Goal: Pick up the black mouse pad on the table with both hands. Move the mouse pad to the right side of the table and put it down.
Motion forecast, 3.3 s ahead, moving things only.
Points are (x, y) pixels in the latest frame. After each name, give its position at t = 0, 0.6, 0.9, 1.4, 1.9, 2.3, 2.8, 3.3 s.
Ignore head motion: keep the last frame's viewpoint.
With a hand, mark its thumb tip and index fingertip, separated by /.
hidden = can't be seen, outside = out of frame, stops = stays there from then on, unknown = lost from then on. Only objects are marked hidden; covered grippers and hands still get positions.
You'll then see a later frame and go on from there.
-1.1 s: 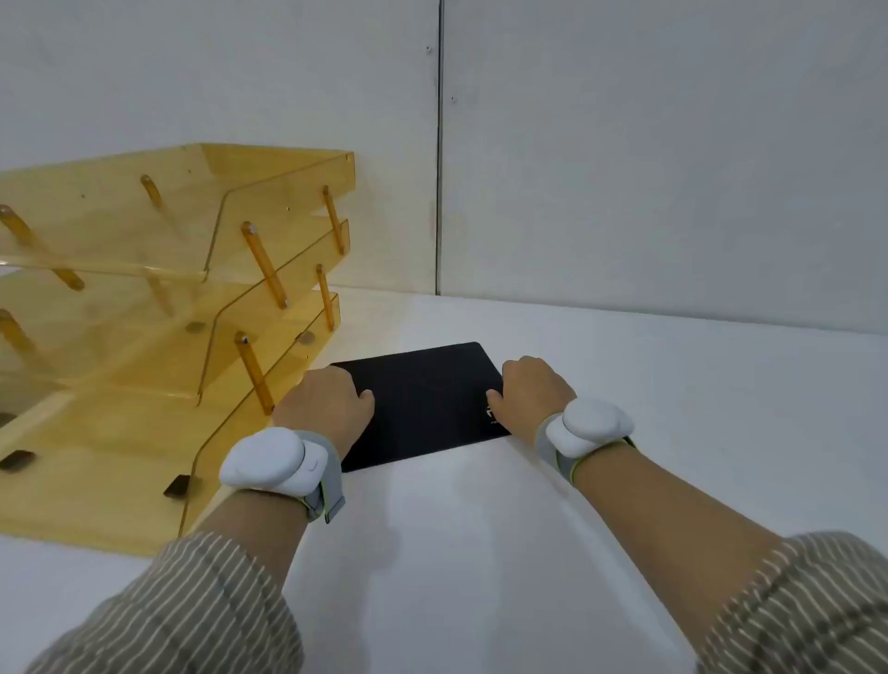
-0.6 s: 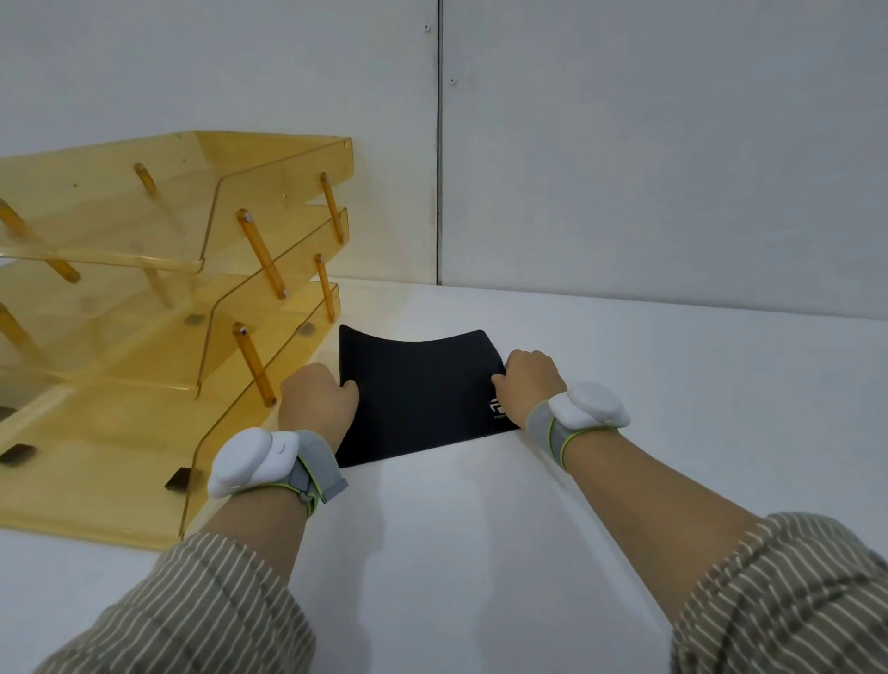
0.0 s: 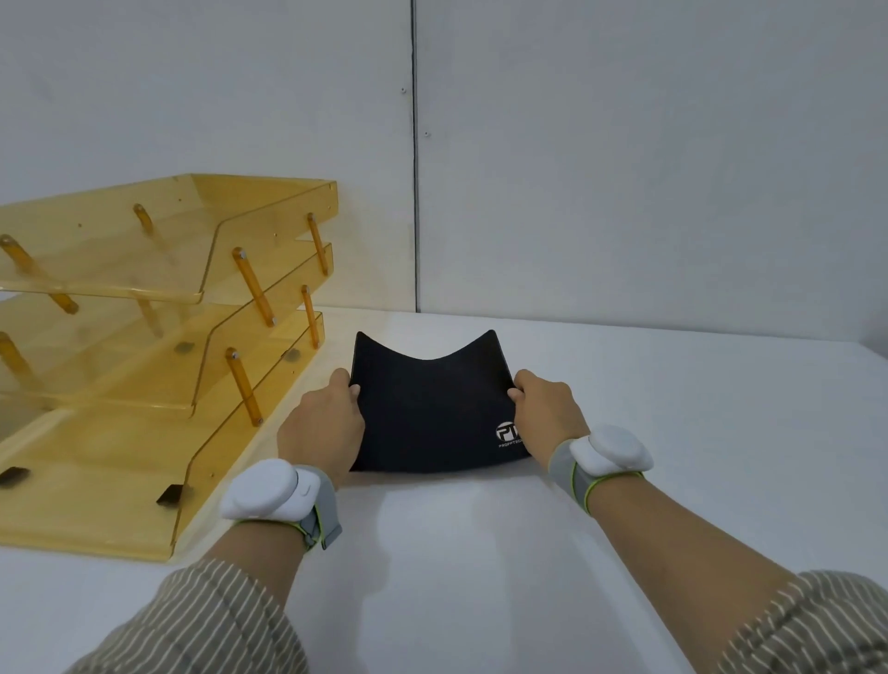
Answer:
black mouse pad: (434, 410) (542, 422) (626, 452) (791, 525) outside outside outside outside
left hand: (350, 378)/(341, 390) (450, 384)/(438, 401) (519, 405)/(509, 429) (659, 455)/(646, 480) (785, 504)/(768, 531) outside/(860, 586) outside/(880, 590) outside/(863, 570)
right hand: (527, 391)/(527, 400) (653, 396)/(661, 419) (748, 427)/(754, 450) outside outside outside outside outside

